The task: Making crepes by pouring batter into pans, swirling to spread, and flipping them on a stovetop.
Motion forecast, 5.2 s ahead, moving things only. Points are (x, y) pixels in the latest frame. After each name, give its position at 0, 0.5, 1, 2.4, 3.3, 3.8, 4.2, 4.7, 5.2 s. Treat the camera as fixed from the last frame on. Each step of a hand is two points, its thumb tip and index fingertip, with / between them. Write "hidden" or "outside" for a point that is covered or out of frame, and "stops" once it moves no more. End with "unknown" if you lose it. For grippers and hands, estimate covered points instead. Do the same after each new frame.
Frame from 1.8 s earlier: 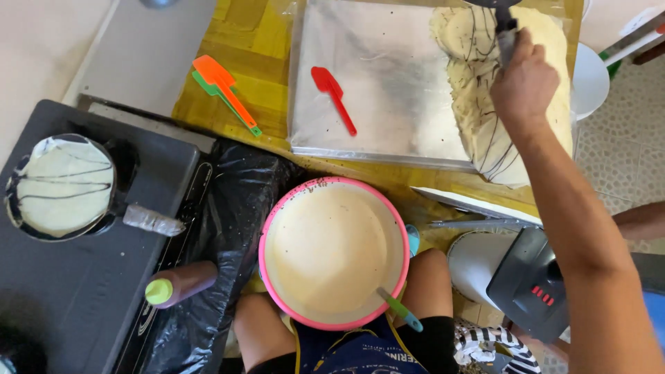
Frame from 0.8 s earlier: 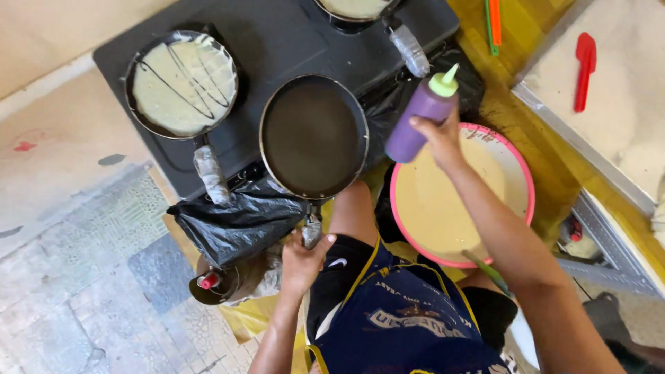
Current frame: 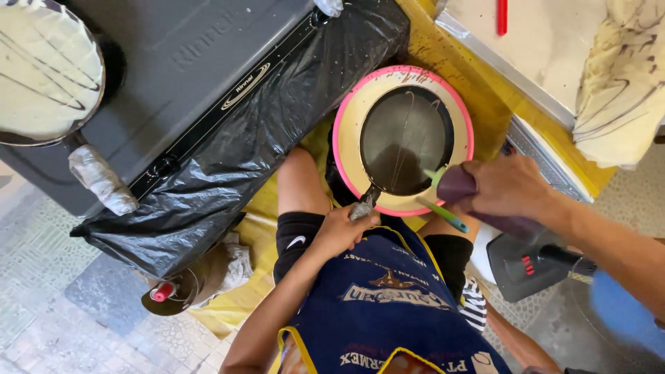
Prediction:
black crepe pan with wrapped handle: (406, 141) (144, 108) (331, 121) (390, 97) (443, 140) (470, 140) (483, 146) (437, 120) (431, 148)
purple squeeze bottle with green cap: (480, 199) (320, 85) (277, 83) stops
ladle with green handle: (441, 212) (441, 212) (444, 215) (464, 128) (466, 141) (499, 148) (492, 146) (487, 154) (429, 195)
left hand: (378, 218)/(370, 226) (258, 235)/(255, 247) (311, 230)/(296, 245) (355, 155)/(347, 177) (402, 171)/(391, 191) (404, 202)/(390, 212) (409, 207)/(396, 217) (382, 187)/(368, 193) (356, 181)/(345, 178)
right hand: (453, 200)/(467, 171) (309, 101)/(335, 59) (408, 198)/(423, 183) (521, 181)/(522, 159) (507, 197)/(517, 171) (529, 210)/(547, 187) (530, 205)/(545, 185) (522, 208)/(530, 190) (461, 215)/(452, 207)

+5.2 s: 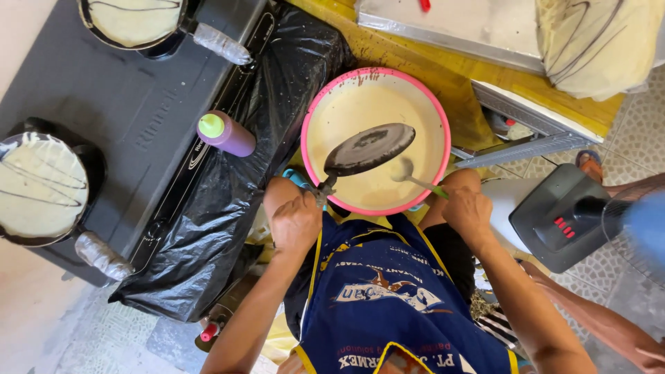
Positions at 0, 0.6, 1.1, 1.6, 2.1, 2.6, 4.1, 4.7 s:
black crepe pan with wrapped handle: (370, 150) (365, 134) (350, 130) outside outside (149, 14) stops
black crepe pan with wrapped handle: (135, 14) (135, 14) outside outside outside outside (146, 175) (384, 164)
purple squeeze bottle with green cap: (228, 134) (228, 134) (228, 134) (228, 134) (228, 134) (228, 134) (257, 126) (437, 155)
ladle with green handle: (424, 184) (421, 194) (434, 199) stops
left hand: (317, 198)/(307, 197) (330, 193)/(318, 202) (341, 195)/(329, 205) (232, 53)/(247, 68) (205, 48)/(223, 58) (231, 95)/(264, 105) (230, 260)/(237, 277) (364, 224)/(357, 233)
right hand: (450, 198)/(442, 192) (406, 197)/(419, 183) (193, 30)/(212, 21) outside (554, 62)/(522, 48) outside (257, 139)/(264, 111) (427, 176)/(440, 142)

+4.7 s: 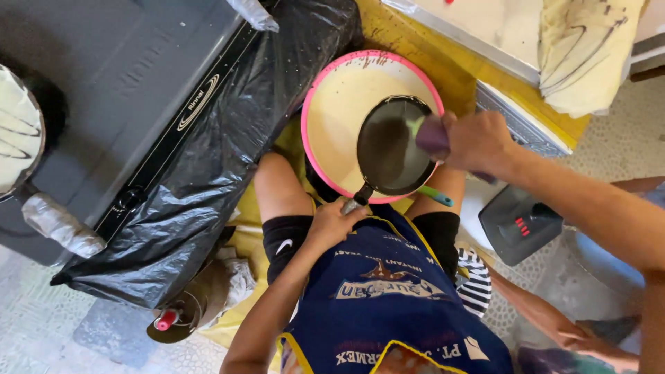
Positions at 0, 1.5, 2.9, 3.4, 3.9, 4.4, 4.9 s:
black crepe pan with wrapped handle: (398, 146) (331, 112) (352, 88) (345, 84) (394, 121) (410, 116) (422, 117)
purple squeeze bottle with green cap: (449, 143) (238, 75) stops
ladle with green handle: (432, 194) (413, 183) (429, 114) (428, 117) (435, 123) (461, 117) (431, 130)
left hand: (364, 207)/(353, 216) (314, 214)/(299, 229) (330, 150)/(323, 170) (346, 174)/(350, 186) (371, 159)/(359, 176) (368, 189)/(361, 199) (373, 196)/(367, 206)
right hand: (434, 163)/(449, 131) (409, 168)/(424, 150) (484, 164)/(487, 145) (487, 166)/(490, 146) (479, 175)/(487, 154) (496, 176)/(508, 156) (477, 183)/(487, 161)

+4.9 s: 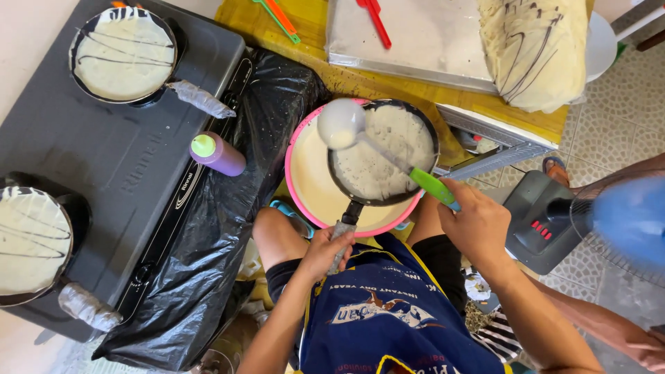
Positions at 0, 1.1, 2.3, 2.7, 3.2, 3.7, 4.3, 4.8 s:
black crepe pan with wrapped handle: (382, 152) (342, 162) (2, 242) (22, 239) hidden hidden (23, 246) (23, 246)
black crepe pan with wrapped handle: (23, 245) (23, 245) (56, 110) (378, 71) outside outside (110, 236) (225, 207)
purple squeeze bottle with green cap: (218, 155) (218, 155) (218, 155) (218, 155) (218, 155) (218, 155) (218, 155) (291, 154)
ladle with green handle: (395, 161) (403, 218) (415, 216) stops
left hand: (353, 232)/(352, 242) (309, 224)/(302, 227) (96, 268)/(118, 268) (93, 283)/(113, 282) unknown
right hand: (443, 202)/(444, 181) (410, 235)/(405, 217) (193, 190)/(167, 187) (448, 153)/(421, 146) (562, 21)/outside (542, 5)/outside (261, 178)/(274, 171) (278, 168)/(283, 125)

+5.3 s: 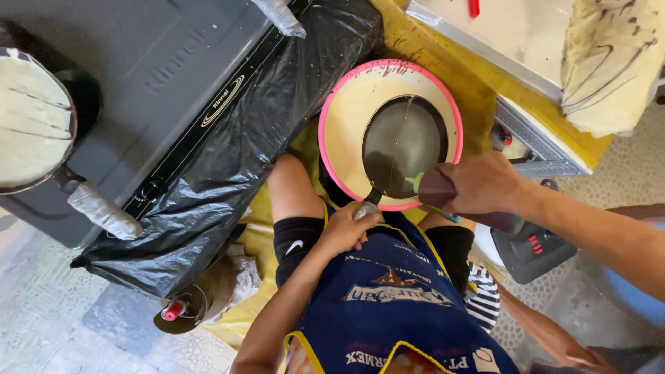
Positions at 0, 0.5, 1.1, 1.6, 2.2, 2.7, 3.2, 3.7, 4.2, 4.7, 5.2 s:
black crepe pan with wrapped handle: (405, 146) (337, 111) (263, 136) (373, 138) (376, 113) (358, 100) (385, 75) (444, 138) (455, 133) (427, 123) (412, 140)
purple squeeze bottle with green cap: (463, 197) (445, 106) (334, 103) (253, 100) stops
ladle with green handle: (443, 213) (443, 213) (444, 187) (446, 165) (456, 148) (454, 100) (454, 132) (459, 136) (481, 130) (439, 183) (428, 189)
left hand: (378, 216)/(370, 216) (333, 213)/(325, 224) (295, 248)/(284, 249) (341, 200)/(319, 207) (346, 170)/(335, 185) (335, 161)/(338, 181) (383, 167)/(385, 181) (404, 194)/(388, 206) (404, 205)/(392, 213) (354, 182)/(336, 172) (346, 185)/(334, 179)
right hand: (444, 201)/(447, 166) (425, 112)/(450, 75) (337, 160)/(345, 139) (472, 178)/(470, 176) (517, 184)/(509, 160) (509, 144)/(505, 125) (527, 178)/(508, 157) (502, 184)/(507, 160) (522, 186)/(531, 162) (475, 206)/(471, 193) (447, 202)/(441, 197)

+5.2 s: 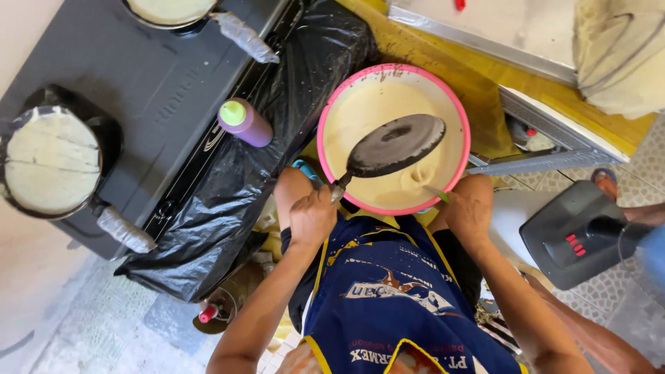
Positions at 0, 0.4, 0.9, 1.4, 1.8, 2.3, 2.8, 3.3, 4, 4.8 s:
black crepe pan with wrapped handle: (171, 5) (171, 5) outside outside outside outside outside (126, 180) (368, 150) (218, 133)
black crepe pan with wrapped handle: (396, 145) (377, 125) (347, 67) outside outside outside outside outside hidden hidden
purple squeeze bottle with green cap: (245, 123) (245, 123) (245, 123) (245, 123) (245, 123) (245, 123) (245, 123) (248, 120) (426, 147) (327, 104)
ladle with green handle: (434, 191) (436, 195) (451, 201) stops
left hand: (336, 194)/(324, 189) (343, 187)/(330, 188) (344, 155)/(343, 167) (229, 19)/(243, 31) (238, 60)/(279, 72) (326, 192)/(351, 198) (423, 140)/(404, 113) (229, 252)/(231, 265) (361, 218)/(355, 228) (283, 235)/(270, 250)
right hand: (450, 204)/(446, 199) (443, 186)/(458, 173) (222, 8)/(222, 24) (470, 28)/(443, 37) (629, 54)/(607, 50) outside (516, 24)/(493, 55) (246, 147)/(260, 93) (414, 166)/(415, 124) (312, 115)/(336, 79)

